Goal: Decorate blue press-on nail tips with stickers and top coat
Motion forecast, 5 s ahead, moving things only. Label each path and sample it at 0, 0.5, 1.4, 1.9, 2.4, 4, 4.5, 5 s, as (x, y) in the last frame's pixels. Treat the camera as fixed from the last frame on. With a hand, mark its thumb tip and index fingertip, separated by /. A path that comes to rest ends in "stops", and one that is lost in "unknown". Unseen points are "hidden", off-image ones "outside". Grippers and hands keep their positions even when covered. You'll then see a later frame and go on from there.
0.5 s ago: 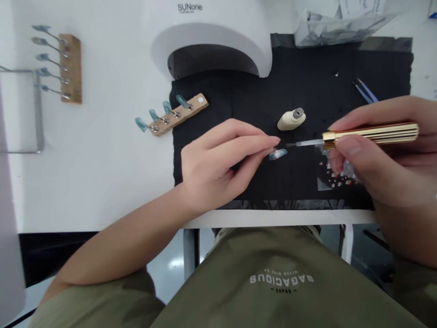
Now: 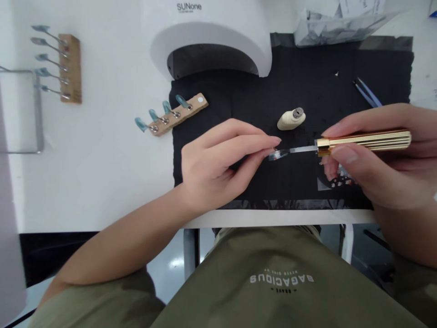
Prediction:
gold polish cap with brush: (362, 143) (381, 143) (368, 140) (356, 146) hidden hidden (354, 147) (363, 142)
left hand: (268, 151)/(282, 152) (263, 143)/(279, 148) (265, 146)/(279, 150) (265, 146)/(282, 151) (263, 147)/(279, 153) (266, 148)/(283, 151) (267, 148)/(283, 152) (270, 145)/(281, 148)
right hand: (316, 153)/(323, 130) (324, 156)/(345, 125) (316, 152)/(325, 131) (307, 159)/(317, 137) unknown

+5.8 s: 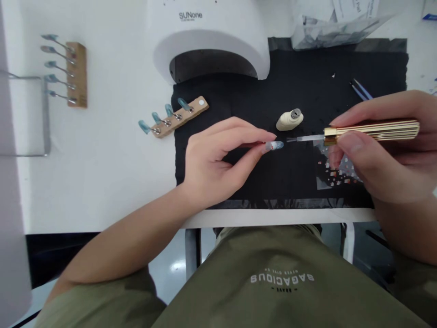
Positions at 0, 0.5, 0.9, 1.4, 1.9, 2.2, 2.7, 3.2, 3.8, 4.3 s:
gold polish cap with brush: (371, 132) (390, 90) (360, 93) (328, 101) (307, 106) (314, 106) (316, 112) (314, 107) (311, 112) (314, 113)
blue nail tip with white sticker on metal peg: (275, 145) (274, 140) (288, 148) (296, 144) (294, 138) (297, 144) stops
left hand: (271, 143)/(278, 146) (266, 137)/(274, 140) (275, 142)/(284, 146) (284, 140)/(292, 143) (283, 135)/(291, 139) (286, 140)/(294, 144) (287, 141)/(299, 146) stops
right hand: (325, 138)/(327, 126) (344, 94)/(350, 91) (329, 98)/(333, 99) (301, 110)/(306, 110) (279, 109)/(320, 124) (297, 117)/(295, 105) (268, 115)/(347, 121) (309, 105)/(320, 118) (307, 119)/(310, 118) (304, 114)/(351, 124)

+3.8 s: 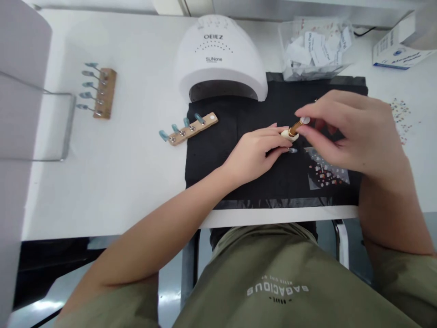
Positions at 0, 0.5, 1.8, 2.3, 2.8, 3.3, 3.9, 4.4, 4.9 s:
blue nail tip with white sticker on metal peg: (293, 150) (292, 150) (305, 157) (310, 154) (318, 150) (361, 146) (356, 140) (357, 140) (337, 105)
plain blue nail tip on metal peg: (199, 118) (199, 118) (199, 118) (199, 118) (201, 115) (313, 154) (344, 156) (358, 159) (346, 128)
light wooden stand with blue nail tips: (193, 128) (193, 128) (193, 128) (193, 129) (194, 129) (270, 158) (292, 160) (302, 164) (300, 149)
left hand: (284, 147)/(293, 151) (284, 147)/(292, 150) (199, 138)/(111, 10) (179, 154)/(139, 121) (186, 147)/(148, 120) (242, 189)/(198, 144) (259, 189)/(211, 151) (262, 190)/(225, 151) (267, 188)/(219, 157)
right hand: (296, 129)/(298, 128) (294, 125)/(327, 132) (301, 154)/(299, 160) (306, 152)/(301, 157) (314, 152)/(312, 161) (340, 154)/(356, 152) (340, 144)/(346, 148) (340, 147)/(358, 147) (363, 141)/(401, 134)

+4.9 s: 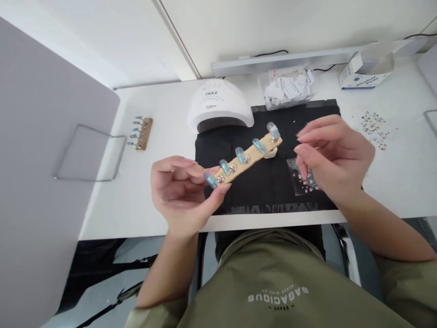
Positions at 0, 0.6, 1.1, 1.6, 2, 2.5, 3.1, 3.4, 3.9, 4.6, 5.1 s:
gold polish cap with brush: (272, 141) (272, 141) (272, 141) (272, 141) (272, 141) (270, 138) (242, 124) stops
cream polish bottle: (270, 153) (270, 153) (270, 153) (270, 153) (270, 153) (270, 148) (245, 136) stops
blue nail tip with white sticker on metal peg: (273, 130) (285, 138) (207, 142) (200, 143) stops
plain blue nail tip on metal peg: (259, 146) (278, 166) (289, 159) (285, 154) (308, 138) (304, 128) (279, 133) (267, 142) (265, 147) (265, 159) (265, 156)
light wooden stand with blue nail tips: (247, 159) (262, 168) (198, 165) (194, 161) stops
left hand: (235, 187)/(199, 167) (251, 195)/(219, 179) (190, 189)/(151, 180) (190, 179)/(165, 167) (220, 181)/(209, 162) (270, 154)/(268, 149) (244, 140)/(232, 126) (273, 154)/(262, 147) (272, 157)/(268, 148) (258, 146)/(254, 140) (262, 150)/(261, 143)
right hand: (290, 151)/(297, 146) (274, 168)/(263, 169) (286, 157)/(277, 158) (286, 152)/(279, 151) (299, 138)/(302, 129) (296, 129)/(300, 125) (282, 136)/(283, 132) (270, 152)/(276, 147) (270, 154)/(273, 151) (269, 163)/(267, 162) (307, 175)/(305, 153)

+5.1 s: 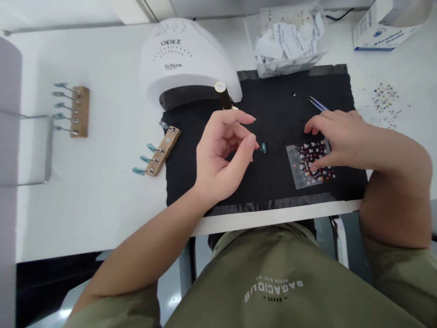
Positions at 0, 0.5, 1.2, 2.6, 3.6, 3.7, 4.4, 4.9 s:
clear nail sticker sheet: (310, 163) (318, 152) (295, 156) (286, 148) (278, 137) (278, 137) (284, 132) (280, 140)
left hand: (260, 139)/(257, 127) (269, 156)/(279, 144) (285, 171)/(291, 144) (280, 164)/(286, 156) (268, 167)/(287, 159) (265, 165)/(285, 158) (273, 166)/(291, 155) (269, 162)/(279, 152)
right hand: (307, 164)/(306, 137) (317, 163)/(326, 158) (289, 175)/(286, 131) (286, 156)/(281, 162) (287, 152)/(289, 166) (286, 153)/(288, 169) (289, 153)/(286, 166) (288, 151)/(282, 144)

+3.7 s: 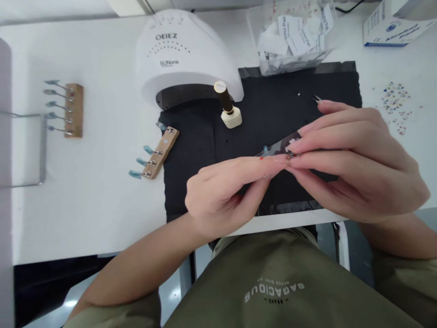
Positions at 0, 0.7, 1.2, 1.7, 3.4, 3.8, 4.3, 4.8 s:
clear nail sticker sheet: (285, 148) (292, 142) (290, 153) (301, 164) (299, 140) (299, 141) (302, 141) (303, 139)
left hand: (269, 173)/(292, 169) (277, 175)/(298, 166) (274, 173)/(285, 163) (282, 176)/(292, 147) (266, 174)/(292, 175) (274, 177)/(292, 175) (274, 177)/(298, 173) (275, 177)/(304, 173)
right hand: (291, 161)/(294, 179) (295, 160)/(291, 176) (294, 160)/(289, 154) (294, 164)/(289, 159) (292, 164)/(287, 170) (296, 161)/(290, 169) (300, 160)/(293, 170) (298, 159)/(295, 170)

